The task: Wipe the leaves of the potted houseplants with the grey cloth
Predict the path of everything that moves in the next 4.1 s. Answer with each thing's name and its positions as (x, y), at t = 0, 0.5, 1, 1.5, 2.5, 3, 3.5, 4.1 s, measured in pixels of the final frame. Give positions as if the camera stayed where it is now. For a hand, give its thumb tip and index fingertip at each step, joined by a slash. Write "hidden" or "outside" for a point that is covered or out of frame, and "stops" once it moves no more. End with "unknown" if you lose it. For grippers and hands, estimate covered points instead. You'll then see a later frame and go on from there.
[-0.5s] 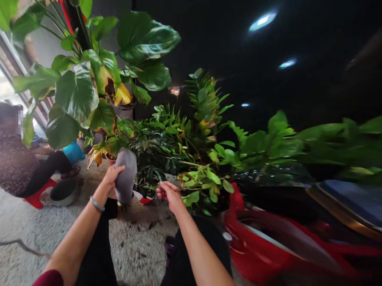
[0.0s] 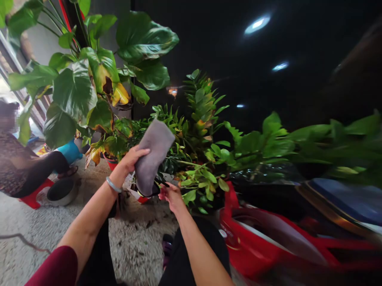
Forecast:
grey cloth with yellow underside: (152, 156) (165, 150) (134, 211) (157, 205) (254, 242) (240, 262) (179, 259) (185, 219)
left hand: (148, 156)/(149, 150) (161, 146)/(163, 142) (137, 200)/(139, 197) (154, 203)/(154, 199) (152, 194)/(153, 191) (151, 188)/(147, 186) (148, 190)/(147, 186) (148, 194)/(149, 190)
right hand: (158, 183)/(160, 186) (161, 185)/(162, 188) (160, 190)/(161, 192) (149, 217)/(166, 193) (270, 234)/(281, 225) (258, 244)/(260, 232) (183, 234)/(188, 226) (187, 203)/(190, 189)

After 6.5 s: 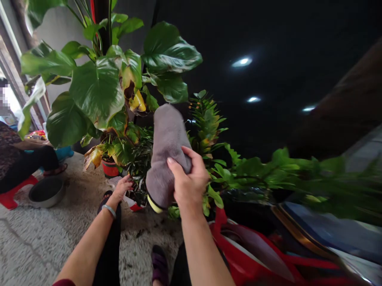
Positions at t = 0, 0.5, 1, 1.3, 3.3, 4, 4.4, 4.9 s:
grey cloth with yellow underside: (167, 156) (171, 182) (158, 182) (136, 201) (122, 206) (158, 159) (136, 212) (145, 227)
right hand: (169, 158)/(176, 149) (175, 175)/(184, 165) (160, 179)/(167, 166) (137, 193)/(140, 184) (124, 194)/(123, 183) (157, 163)/(164, 149) (141, 203)/(139, 187) (154, 207)/(157, 194)

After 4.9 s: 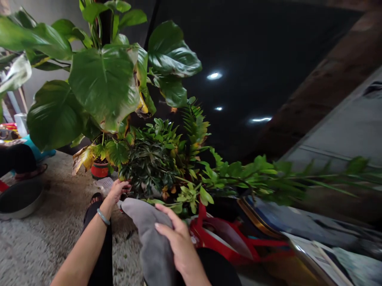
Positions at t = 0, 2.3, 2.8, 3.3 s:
grey cloth with yellow underside: (153, 240) (169, 266) (186, 245) (217, 221)
left hand: (129, 183)/(127, 181) (144, 200)/(144, 192) (151, 205)/(151, 200) (152, 204)/(150, 201)
right hand: (161, 216)/(162, 201) (176, 256)/(173, 230) (201, 236)/(201, 224) (232, 219)/(230, 216)

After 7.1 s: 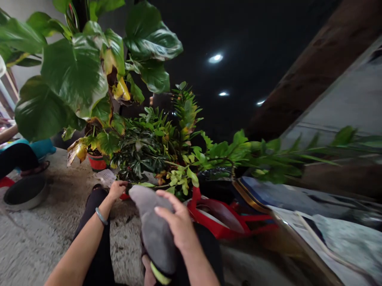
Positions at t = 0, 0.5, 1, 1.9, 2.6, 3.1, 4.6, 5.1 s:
grey cloth with yellow underside: (155, 230) (149, 222) (133, 200) (129, 156) (116, 161) (136, 143) (152, 202) hidden
left hand: (126, 189)/(129, 184) (123, 183)/(123, 180) (119, 175)/(118, 165) (113, 175)/(115, 168) (100, 169)/(113, 169) (100, 166)/(114, 168) (106, 171)/(111, 170) (109, 171)/(113, 171)
right hand: (157, 206)/(157, 193) (151, 206)/(153, 191) (132, 188)/(133, 175) (129, 153)/(133, 143) (120, 162)/(118, 153) (138, 143)/(139, 135) (156, 184)/(158, 173) unknown

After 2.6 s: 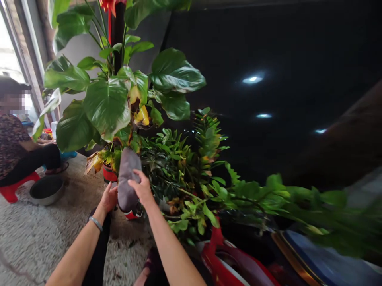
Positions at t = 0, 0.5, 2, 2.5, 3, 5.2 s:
grey cloth with yellow underside: (128, 180) (151, 166) (159, 233) hidden hidden (155, 177)
left hand: (113, 182)/(124, 185) (113, 179)/(125, 184) (118, 185)/(123, 185) (121, 187)/(124, 186) (130, 193)/(132, 193) (135, 188)/(144, 192)
right hand: (132, 181)/(132, 171) (152, 167)/(154, 158) (165, 213)/(168, 202) unknown

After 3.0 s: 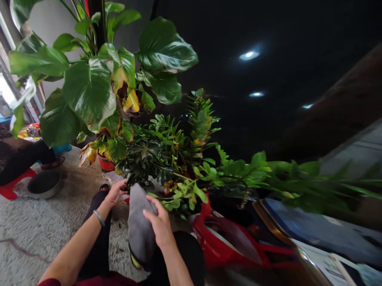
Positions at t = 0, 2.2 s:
left hand: (125, 182)/(127, 181) (130, 176)/(139, 179)

